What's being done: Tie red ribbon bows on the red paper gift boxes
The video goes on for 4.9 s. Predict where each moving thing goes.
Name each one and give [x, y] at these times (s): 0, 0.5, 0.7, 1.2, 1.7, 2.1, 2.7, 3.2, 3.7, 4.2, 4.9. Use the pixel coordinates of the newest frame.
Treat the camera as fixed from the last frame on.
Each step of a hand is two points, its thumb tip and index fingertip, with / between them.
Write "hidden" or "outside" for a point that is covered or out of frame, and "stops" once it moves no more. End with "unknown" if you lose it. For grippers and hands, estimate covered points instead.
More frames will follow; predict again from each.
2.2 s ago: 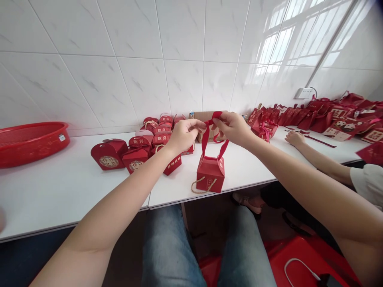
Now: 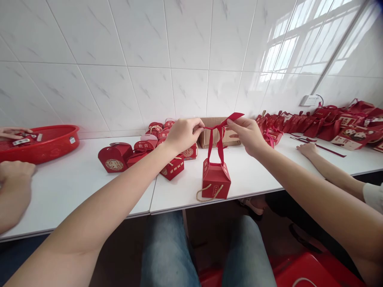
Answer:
red gift box with gold rope handles: [216, 180] [217, 180] [215, 179] [215, 177] [215, 176] [214, 177] [215, 178] [209, 178] [209, 178] stops
red satin ribbon: [217, 130] [219, 142] [217, 154] [216, 166] [220, 148] [220, 146] [214, 164] [210, 164] [211, 164] [211, 162] [209, 165]
left hand: [202, 129]/[205, 131] [187, 133]/[189, 134] [175, 141]/[175, 142] [163, 155]/[162, 157] [206, 115]/[204, 115] [212, 112]/[211, 110] [213, 167]/[209, 161] [209, 168]/[209, 165] [210, 165]/[210, 168] [208, 161]/[206, 163] [197, 154]/[195, 157]
right hand: [227, 121]/[224, 125] [245, 136]/[247, 143] [255, 150]/[254, 155] [271, 171]/[272, 174] [231, 110]/[230, 114] [226, 107]/[227, 113] [225, 163]/[223, 150] [212, 176]/[212, 159] [211, 177]/[212, 161] [205, 175]/[211, 159] [209, 177]/[216, 162]

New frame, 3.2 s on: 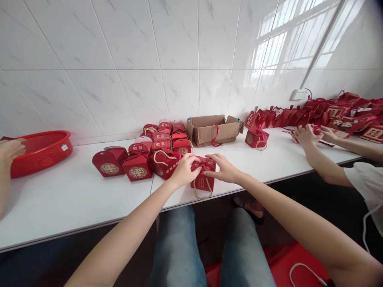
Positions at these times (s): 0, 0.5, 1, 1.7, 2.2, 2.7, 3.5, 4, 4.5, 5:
red gift box with gold rope handles: [203, 175] [203, 175] [199, 173] [200, 175] [193, 168] [199, 165] [198, 169] [198, 167] stops
red satin ribbon: [202, 162] [204, 162] [203, 160] [201, 163] [196, 156] [205, 161] [205, 159] stops
left hand: [201, 166]/[201, 163] [203, 163]/[203, 165] [201, 159]/[199, 161] [190, 153]/[188, 156] [172, 155]/[176, 162] [200, 160]/[194, 164] [202, 156]/[207, 156] [197, 160]/[197, 161] [198, 163]/[195, 164] [196, 161]/[192, 164]

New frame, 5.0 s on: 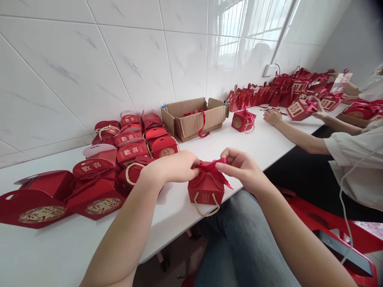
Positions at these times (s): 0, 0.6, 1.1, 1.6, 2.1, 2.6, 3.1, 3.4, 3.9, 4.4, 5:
red gift box with gold rope handles: [206, 186] [206, 184] [217, 195] [236, 218] [244, 236] [247, 244] [245, 244] [244, 242] [245, 242] [242, 237] [235, 226]
red satin ribbon: [211, 167] [218, 162] [226, 163] [233, 165] [239, 166] [242, 166] [240, 164] [239, 161] [239, 158] [236, 157] [221, 102]
left hand: [197, 173]/[192, 178] [198, 170]/[206, 163] [217, 171]/[214, 171] [199, 88]/[188, 97] [194, 31]/[197, 77] [209, 76]/[214, 72] [235, 64]/[210, 60] [235, 63]/[205, 67] [233, 65]/[204, 73] [238, 64]/[211, 73] [224, 88]/[213, 71]
right hand: [219, 164]/[226, 164] [250, 130]/[250, 115] [261, 116]/[260, 118] [265, 100]/[258, 100] [276, 98]/[269, 96] [274, 91]/[267, 92] [263, 81]/[257, 86] [259, 73]/[253, 78] [260, 70]/[255, 78] [241, 76]/[246, 80] [221, 78]/[220, 90]

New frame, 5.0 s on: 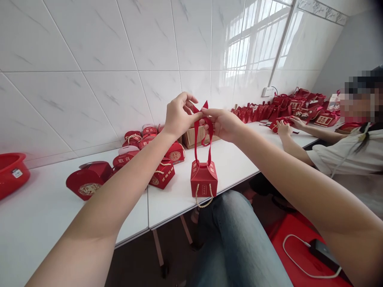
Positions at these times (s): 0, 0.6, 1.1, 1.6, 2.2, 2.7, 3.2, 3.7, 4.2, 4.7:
red gift box with gold rope handles: [204, 179] [201, 178] [201, 179] [201, 179] [202, 179] [203, 177] [201, 177] [196, 177] [188, 176] [184, 177]
red satin ribbon: [203, 120] [204, 127] [195, 135] [198, 133] [200, 137] [202, 158] [201, 167] [195, 168] [188, 169] [184, 169]
left hand: [204, 114]/[198, 106] [197, 119]/[194, 127] [195, 135]/[195, 128] [201, 133]/[195, 125] [178, 132]/[176, 125] [157, 157]/[153, 149] [146, 171]/[141, 163] [138, 174]/[131, 167] [159, 175]/[160, 168] [180, 175]/[180, 168]
right hand: [201, 110]/[202, 115] [204, 120]/[205, 127] [205, 137]/[203, 143] [203, 133]/[198, 136] [225, 130]/[222, 135] [242, 148]/[244, 152] [251, 161]/[253, 164] [247, 164]/[249, 167] [214, 164]/[213, 159] [190, 173]/[189, 160]

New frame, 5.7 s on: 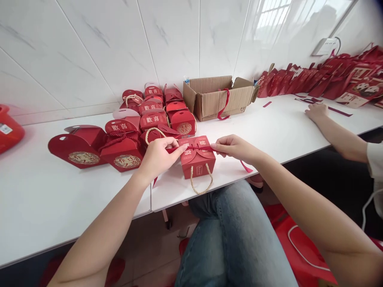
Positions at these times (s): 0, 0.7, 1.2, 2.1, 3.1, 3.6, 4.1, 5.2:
red gift box with gold rope handles: [197, 158] [205, 161] [205, 162] [201, 167] [199, 173] stops
red satin ribbon: [197, 148] [204, 150] [213, 148] [211, 146] [207, 155] [211, 153] [209, 151] [211, 157]
left hand: [188, 146]/[178, 153] [182, 141]/[183, 155] [189, 140]/[186, 137] [208, 145]/[203, 146] [210, 138]/[211, 140] [204, 152]/[206, 150] [204, 148]/[208, 147] [206, 153]/[214, 146]
right hand: [211, 145]/[222, 155] [230, 152]/[228, 154] [228, 152]/[223, 148] [211, 150]/[208, 148] [204, 161]/[204, 167] [209, 155]/[204, 159] [210, 152]/[214, 142] [211, 151]/[208, 160]

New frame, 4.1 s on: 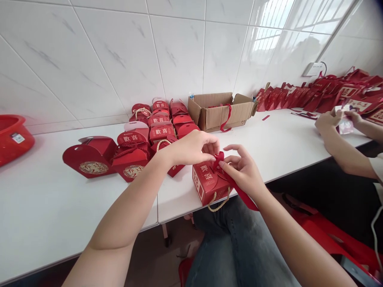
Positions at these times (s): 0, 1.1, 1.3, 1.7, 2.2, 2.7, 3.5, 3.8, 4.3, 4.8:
red gift box with gold rope handles: [212, 183] [212, 181] [212, 181] [214, 180] [214, 177] [215, 179] [215, 178] stops
left hand: [215, 159]/[218, 158] [216, 163]/[223, 157] [216, 163]/[224, 159] [217, 160]/[226, 153] [218, 156]/[220, 149] [210, 162]/[210, 164] [211, 160]/[215, 159] [211, 160]/[215, 158] [206, 159]/[210, 157] [213, 160]/[212, 162]
right hand: [220, 162]/[222, 153] [220, 161]/[217, 170] [221, 162]/[217, 171] [222, 160]/[220, 164] [223, 157]/[219, 167] [226, 158]/[224, 162] [226, 159]/[219, 153] [229, 160]/[216, 159] [234, 161]/[220, 155] [228, 152]/[227, 152]

